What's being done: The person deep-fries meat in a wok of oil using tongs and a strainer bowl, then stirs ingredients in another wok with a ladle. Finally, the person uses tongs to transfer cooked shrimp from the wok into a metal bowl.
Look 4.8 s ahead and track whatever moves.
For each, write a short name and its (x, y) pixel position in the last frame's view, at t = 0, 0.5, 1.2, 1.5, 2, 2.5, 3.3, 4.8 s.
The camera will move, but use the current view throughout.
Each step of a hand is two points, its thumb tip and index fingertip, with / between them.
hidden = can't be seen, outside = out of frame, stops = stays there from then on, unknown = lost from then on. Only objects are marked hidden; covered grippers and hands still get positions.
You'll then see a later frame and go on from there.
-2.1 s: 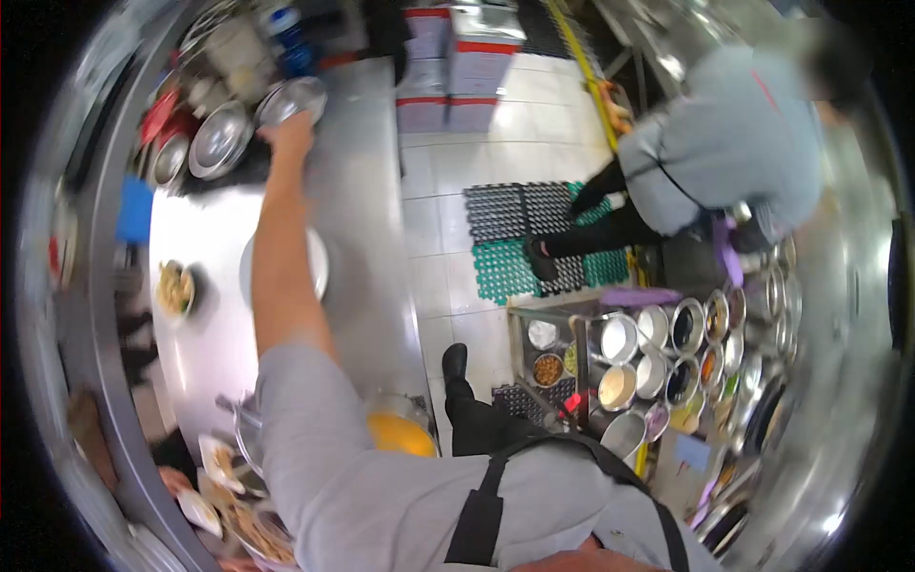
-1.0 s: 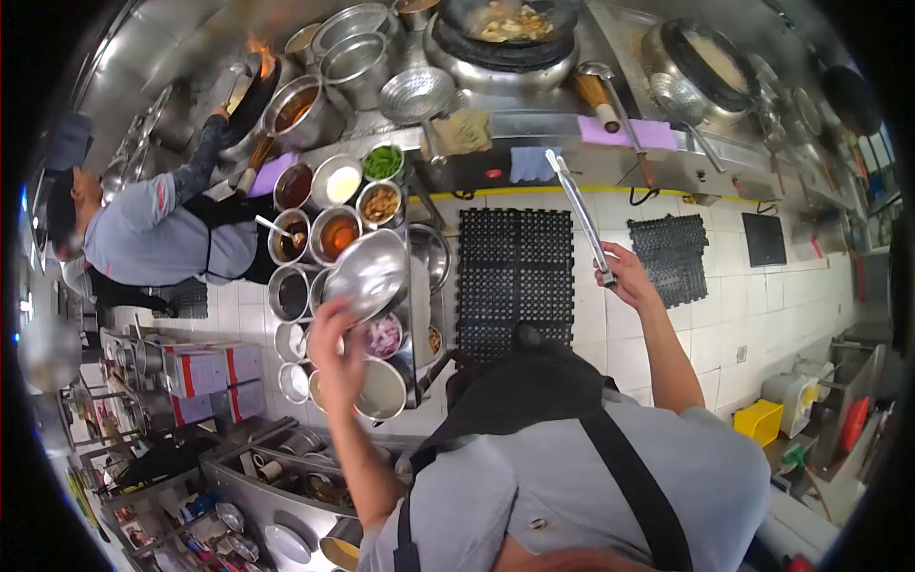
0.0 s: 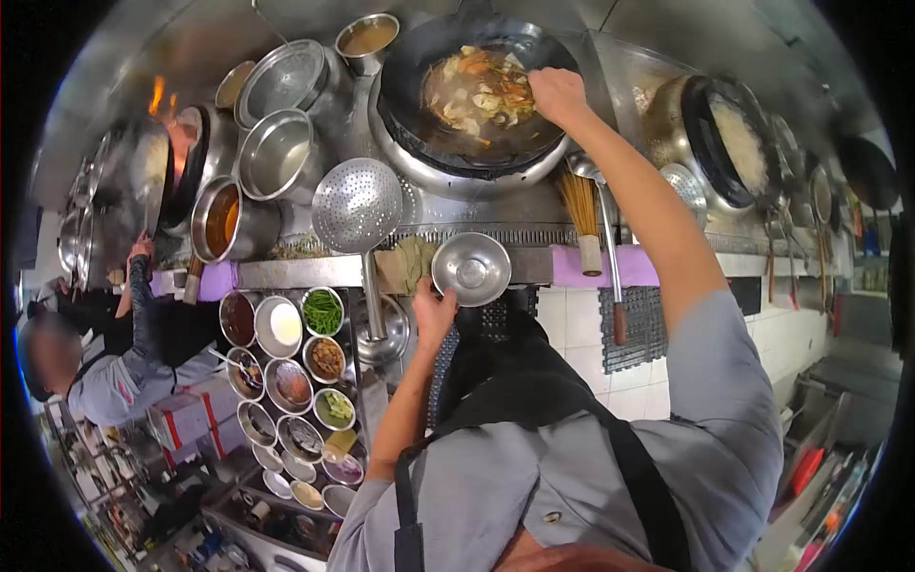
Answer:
small steel bowl: (470, 269) (413, 262) (387, 196) (392, 166) (430, 106) (405, 126) outside (439, 112)
long metal tongs: (526, 79) (544, 59) (542, 96) (498, 90) (536, 53) (535, 61) (520, 97) (569, 93)
orange cooked shrimp: hidden hidden hidden hidden (418, 98) (413, 128) outside (437, 128)
orange cooked shrimp: hidden hidden hidden hidden hidden (486, 52) outside (443, 112)
left hand: (450, 291)/(441, 284) (398, 294)/(396, 291) (361, 221)/(358, 230) (363, 190)/(360, 197) (400, 129)/(398, 132) (383, 149)/(381, 154) outside (413, 129)/(410, 133)
right hand: (544, 92)/(544, 89) (564, 68)/(563, 66) (582, 104)/(570, 87) (540, 92)/(529, 80) (584, 70)/(579, 57) (575, 73)/(571, 69) (543, 111)/(545, 109) (617, 116)/(613, 104)

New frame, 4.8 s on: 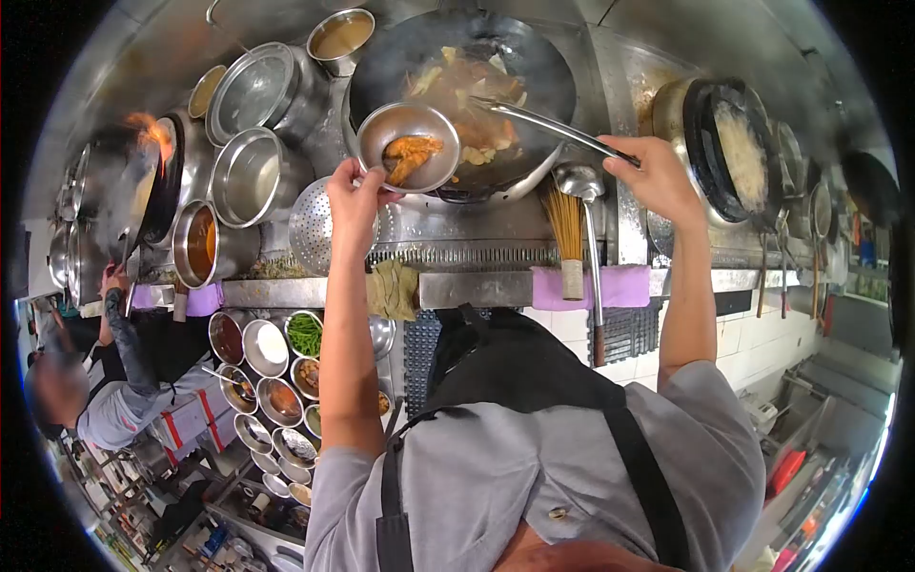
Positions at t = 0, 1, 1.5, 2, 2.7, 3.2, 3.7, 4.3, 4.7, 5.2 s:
small steel bowl: (407, 147) (344, 111) (346, 131) (373, 142) (399, 125) (427, 118) (342, 54) (339, 89) (352, 99) (344, 120)
long metal tongs: (555, 127) (507, 135) (495, 152) (496, 154) (539, 151) (572, 109) (513, 144) (592, 134) (477, 120) (554, 163)
orange cooked shrimp: (405, 166) (348, 136) (347, 154) (369, 162) hidden hidden hidden hidden hidden hidden
orange cooked shrimp: (412, 147) (347, 114) (347, 135) (373, 145) hidden hidden hidden hidden hidden hidden
curled orange shrimp: hidden (369, 102) (370, 124) (400, 138) (432, 121) (460, 119) (384, 47) (374, 81) (388, 94) (378, 113)
left hand: (379, 169)/(376, 173) (313, 147)/(308, 155) (315, 162)/(310, 173) (346, 165)/(340, 174) (367, 149)/(361, 156) (392, 136)/(384, 144) (301, 83)/(295, 92) (304, 116)/(297, 124) (313, 124)/(309, 132) (310, 146)/(305, 154)
right hand: (609, 160)/(606, 142) (548, 153)/(545, 139) (544, 171)/(544, 162) (545, 167)/(545, 161) (582, 174)/(579, 159) (607, 143)/(608, 133) (540, 154)/(544, 149) (625, 155)/(628, 141) (504, 138)/(512, 135) (592, 191)/(594, 181)

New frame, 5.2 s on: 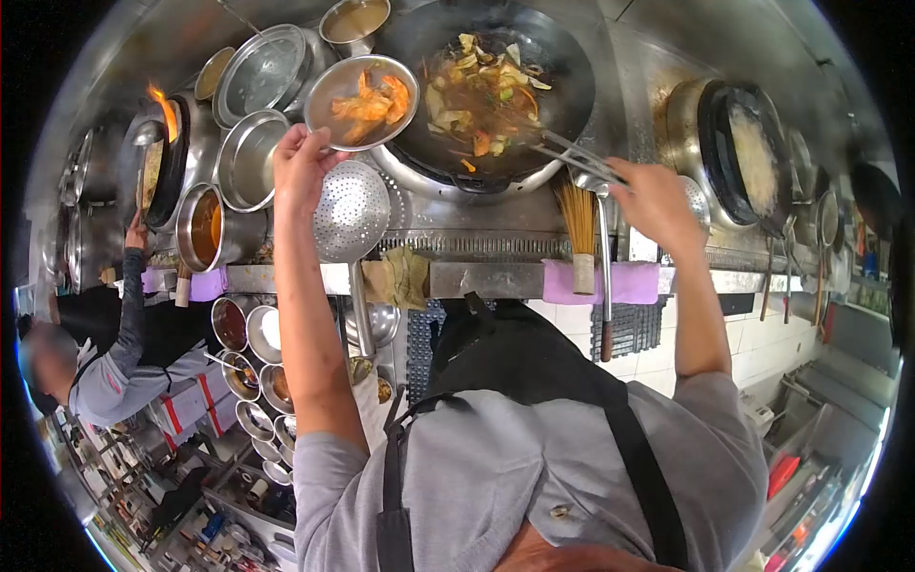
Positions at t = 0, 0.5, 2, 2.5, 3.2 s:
small steel bowl: (362, 103) (405, 124) (327, 193) (326, 206) (307, 238)
long metal tongs: (576, 157) (574, 136) (523, 144) (491, 110) (583, 166)
curled orange shrimp: (397, 97) (434, 123) (360, 182) (359, 193) (338, 222)
left hand: (325, 128)/(320, 137) (376, 139)/(369, 147) (294, 223)/(292, 230) (294, 238)/(292, 242) (285, 278)/(285, 281)
right hand: (612, 188)/(615, 177) (622, 181)/(619, 156) (555, 158)/(566, 148) (523, 128)/(527, 116) (609, 217)/(616, 193)

